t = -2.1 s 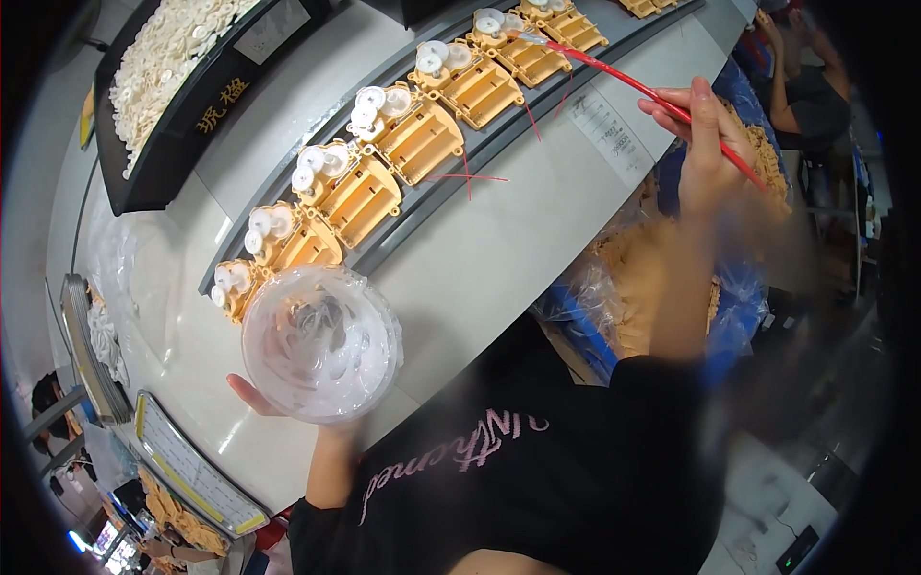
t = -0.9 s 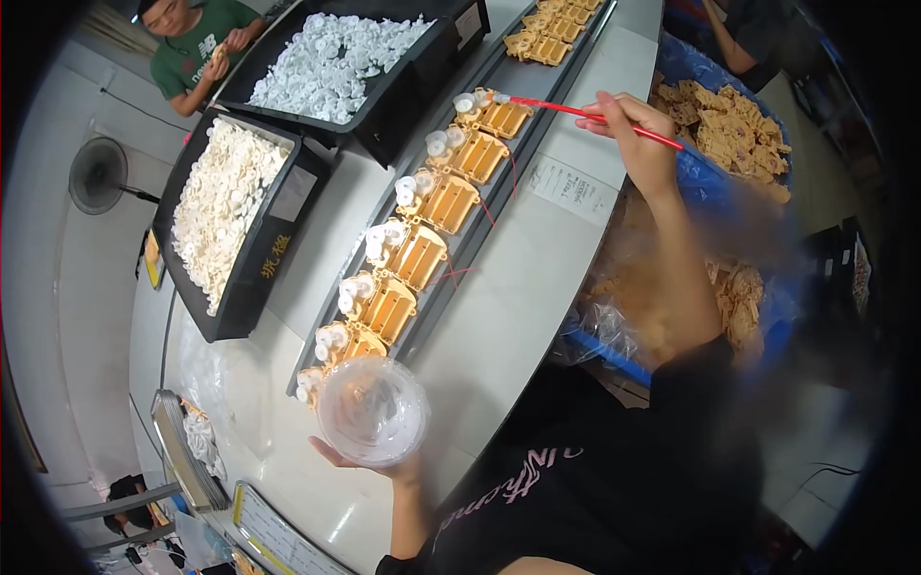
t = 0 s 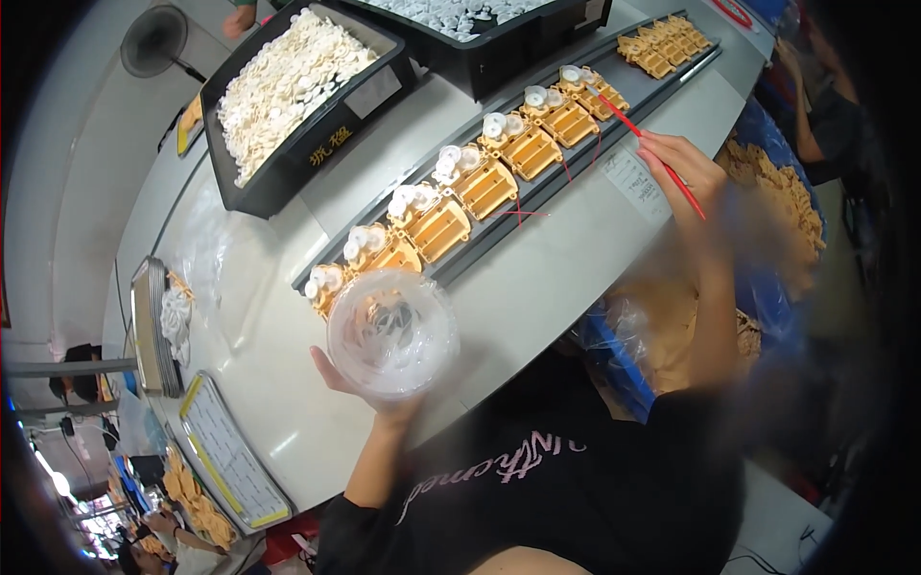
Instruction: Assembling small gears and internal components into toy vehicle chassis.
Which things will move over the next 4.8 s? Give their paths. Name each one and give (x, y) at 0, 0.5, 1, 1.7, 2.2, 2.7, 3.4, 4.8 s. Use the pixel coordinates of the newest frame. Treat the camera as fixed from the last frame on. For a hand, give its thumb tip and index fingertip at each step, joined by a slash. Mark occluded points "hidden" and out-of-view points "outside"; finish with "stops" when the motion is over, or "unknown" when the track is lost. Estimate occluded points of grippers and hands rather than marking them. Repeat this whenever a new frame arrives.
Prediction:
clear plastic grease cup: (391, 333) (389, 339) (392, 337) (311, 356) (252, 371) (251, 380) stops
red brush: (643, 141) (634, 152) (613, 154) (355, 348) (250, 354) (250, 340) stops
orange chassis with white gears: (328, 290) (328, 290) (328, 290) (328, 290) (328, 290) (328, 290) (338, 295) (468, 375)
left hand: (435, 349)/(310, 351) (435, 356)/(309, 357) (434, 353)/(311, 359) (365, 363)/(249, 387) (277, 372)/(220, 407) (326, 361)/(304, 340) (310, 301)/(311, 292) (471, 398)/(450, 346)
right hand: (650, 158)/(647, 142) (637, 160)/(636, 145) (636, 176)/(629, 162) (369, 306)/(368, 323) (267, 365)/(266, 305) (692, 265)/(709, 253) (705, 282)/(702, 270) (518, 372)/(509, 335)

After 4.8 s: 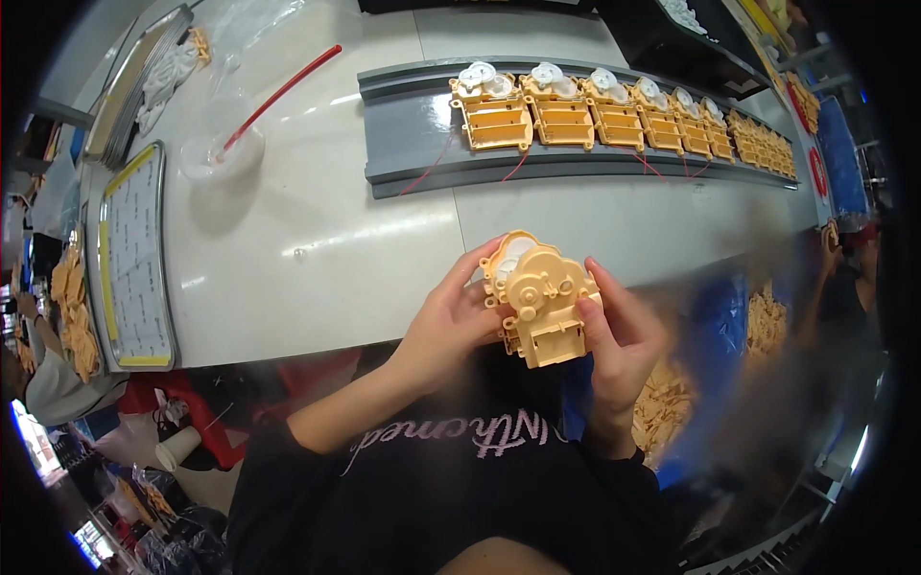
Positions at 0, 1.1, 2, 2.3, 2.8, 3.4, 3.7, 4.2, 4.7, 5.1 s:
orange chassis with white gears: (515, 280) (532, 308) (518, 287) (524, 299) (521, 291) (519, 286) (515, 288) (523, 296) (523, 303) (511, 281)
tan plastic gearbox cover: (550, 303) (534, 312) (523, 284) (528, 300) (522, 290) (522, 284) (516, 287) (522, 297) (523, 305) (512, 280)
left hand: (508, 308)/(501, 241) (518, 341)/(504, 287) (508, 312)/(489, 263) (508, 326)/(489, 271) (494, 299)/(491, 245) (498, 296)/(500, 239) (506, 294)/(499, 246) (507, 315)/(501, 256) (511, 329)/(499, 281) (484, 290)/(484, 239)
right hand: (585, 302)/(592, 260) (541, 325)/(560, 285) (522, 323)/(555, 248) (543, 300)/(544, 258) (529, 302)/(561, 242) (521, 333)/(525, 264) (519, 328)/(524, 260) (533, 306)/(539, 263) (536, 310)/(549, 285) (509, 331)/(528, 245)

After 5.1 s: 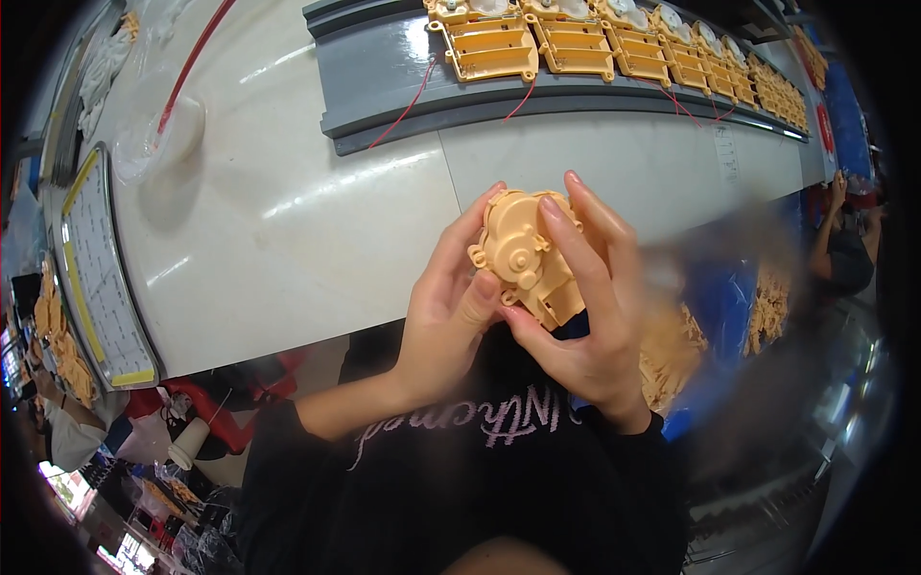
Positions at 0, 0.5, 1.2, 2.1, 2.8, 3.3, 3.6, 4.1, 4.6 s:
orange chassis with white gears: (527, 253) (539, 270) (523, 254) (524, 288) (415, 228) (108, 296) (86, 281) stops
orange chassis with white gears: (485, 34) (485, 34) (485, 34) (485, 34) (485, 34) (485, 34) (479, 25) (439, 190) (496, 245)
tan plastic gearbox cover: (531, 257) (558, 275) (529, 258) (523, 300) (418, 226) (107, 293) (87, 278) stops
left hand: (492, 268)/(483, 192) (489, 270)/(504, 195) (516, 258)/(505, 198) (505, 338)/(499, 244) (408, 267)/(357, 174) (92, 315)/(95, 310) (107, 298)/(108, 270) (364, 169)/(451, 127) (472, 212)/(515, 182)
right hand: (521, 304)/(548, 205) (548, 328)/(576, 222) (517, 299)/(537, 219) (531, 304)/(552, 264) (493, 231)/(473, 216) (499, 127)/(490, 97) (510, 50)/(510, 50) (495, 286)/(491, 259) (624, 281)/(629, 278)

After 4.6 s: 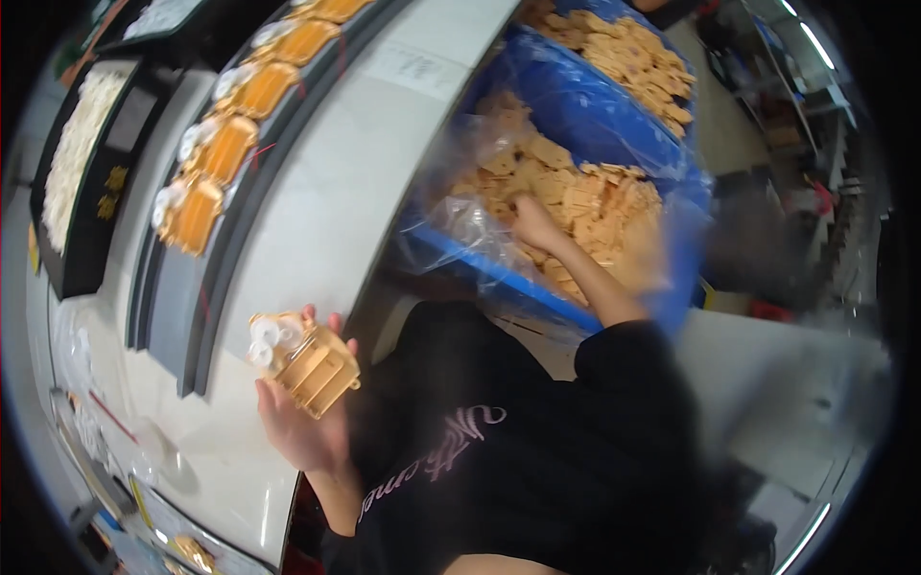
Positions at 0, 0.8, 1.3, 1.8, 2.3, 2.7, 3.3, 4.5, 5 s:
orange chassis with white gears: (305, 362) (301, 358) (377, 327) (391, 332) (387, 342) (378, 346) (360, 338) (371, 346) (366, 347)
tan plastic gearbox cover: hidden hidden (429, 318) (401, 331) (390, 346) (381, 352) (362, 336) (375, 344) (371, 349)
left hand: (246, 384)/(269, 321) (257, 374)/(276, 316) (319, 356)/(349, 291) (351, 362)/(360, 287) (376, 365)/(353, 308) (371, 370)/(349, 325) (327, 375)/(330, 312) (351, 349)/(344, 304) (356, 370)/(336, 314)
right hand: (502, 215)/(505, 206) (488, 203)/(484, 190) (447, 290)/(431, 253) (433, 308)/(427, 281) (400, 337)/(387, 299) (394, 341)/(384, 305) (387, 366)/(334, 299) (404, 363)/(341, 314) (378, 341)/(361, 296)

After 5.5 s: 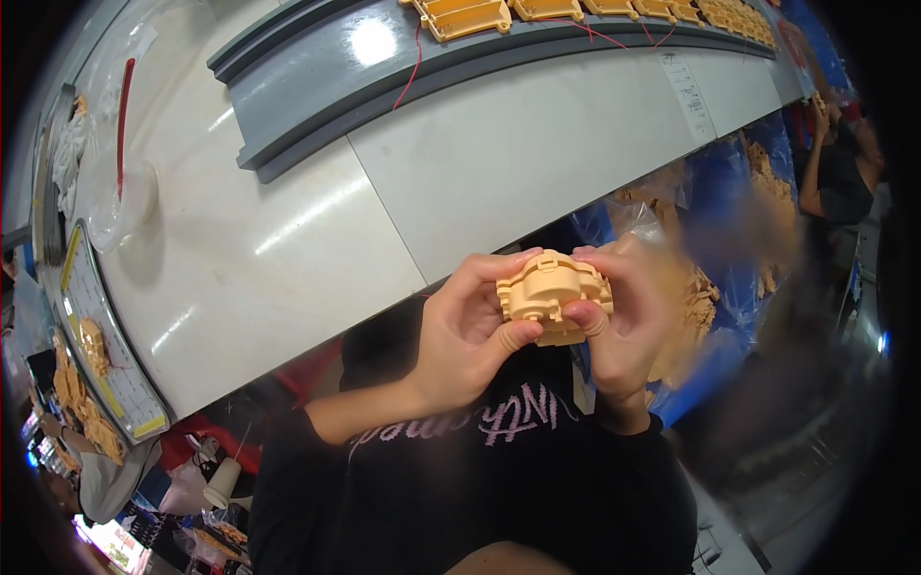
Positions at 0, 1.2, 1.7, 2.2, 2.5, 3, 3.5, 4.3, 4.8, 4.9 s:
orange chassis with white gears: (554, 290) (534, 261) (535, 264) (523, 260) (517, 256) (502, 257) (521, 265) (446, 245) (307, 436) (298, 446)
tan plastic gearbox cover: (554, 303) (545, 260) (551, 261) (534, 257) (524, 255) (506, 260) (523, 274) (472, 254) (323, 455) (313, 465)
left hand: (536, 331)/(531, 263) (504, 261)/(504, 190) (509, 264)/(510, 194) (520, 274)/(505, 192) (526, 263)/(502, 190) (503, 258)/(489, 191) (510, 298)/(490, 231) (513, 300)/(452, 202) (418, 388)/(367, 309) (411, 406)/(359, 330)
right hand: (558, 303)/(577, 265) (542, 297)/(567, 208) (545, 304)/(578, 215) (535, 301)/(571, 211) (524, 301)/(554, 210) (549, 285)/(564, 204) (541, 271)/(556, 231) (582, 190)/(512, 149) (441, 387)/(442, 250) (423, 399)/(414, 302)

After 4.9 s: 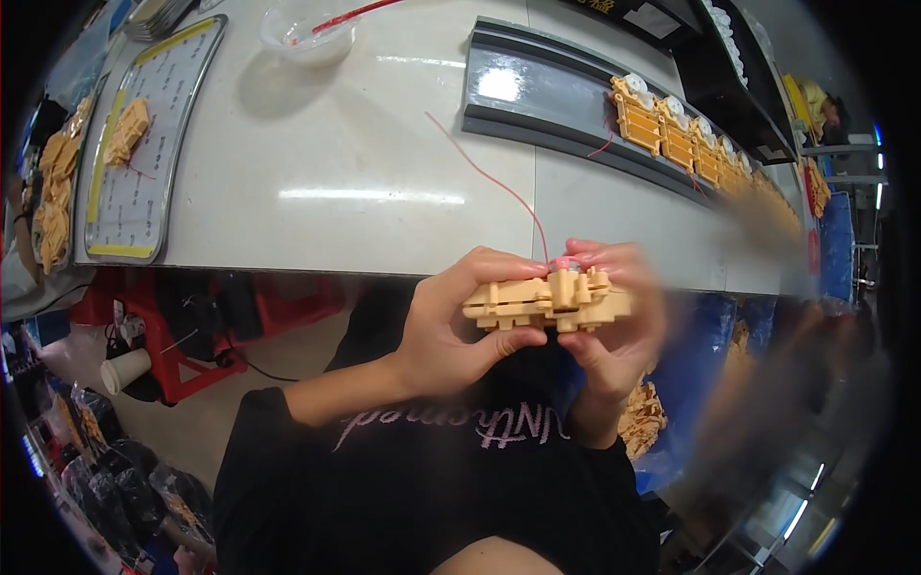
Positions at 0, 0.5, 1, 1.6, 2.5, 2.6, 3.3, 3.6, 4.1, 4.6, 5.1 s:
orange chassis with white gears: (547, 290) (560, 335) (444, 236) (116, 190) (139, 186) stops
orange chassis with white gears: (636, 115) (636, 115) (634, 111) (632, 105) (548, 257) (555, 263) (578, 302) (586, 314) (604, 349) stops
tan plastic gearbox cover: (550, 312) (563, 351) (450, 254) (116, 186) (136, 186) stops
tan plastic gearbox cover: hidden hidden hidden hidden hidden hidden hidden (655, 348) (615, 371) (605, 352) (607, 352)
left hand: (540, 339)/(536, 263) (539, 333)/(555, 305) (438, 281)/(423, 213) (122, 187)/(111, 178) (574, 229)/(592, 219) (583, 238)/(593, 226) (597, 291)/(603, 271) (605, 308)/(608, 283) (615, 331)/(616, 313) (610, 342)/(611, 310) (601, 354)/(606, 318)
right hand: (552, 336)/(605, 258) (538, 371)/(602, 301) (545, 281)/(552, 206) (652, 146)/(657, 136) (666, 336)/(668, 330) (662, 340)/(661, 337) (641, 309)/(640, 307) (664, 359)/(664, 356) (626, 374)/(649, 359) (612, 361)/(636, 351) (612, 356)/(627, 339)

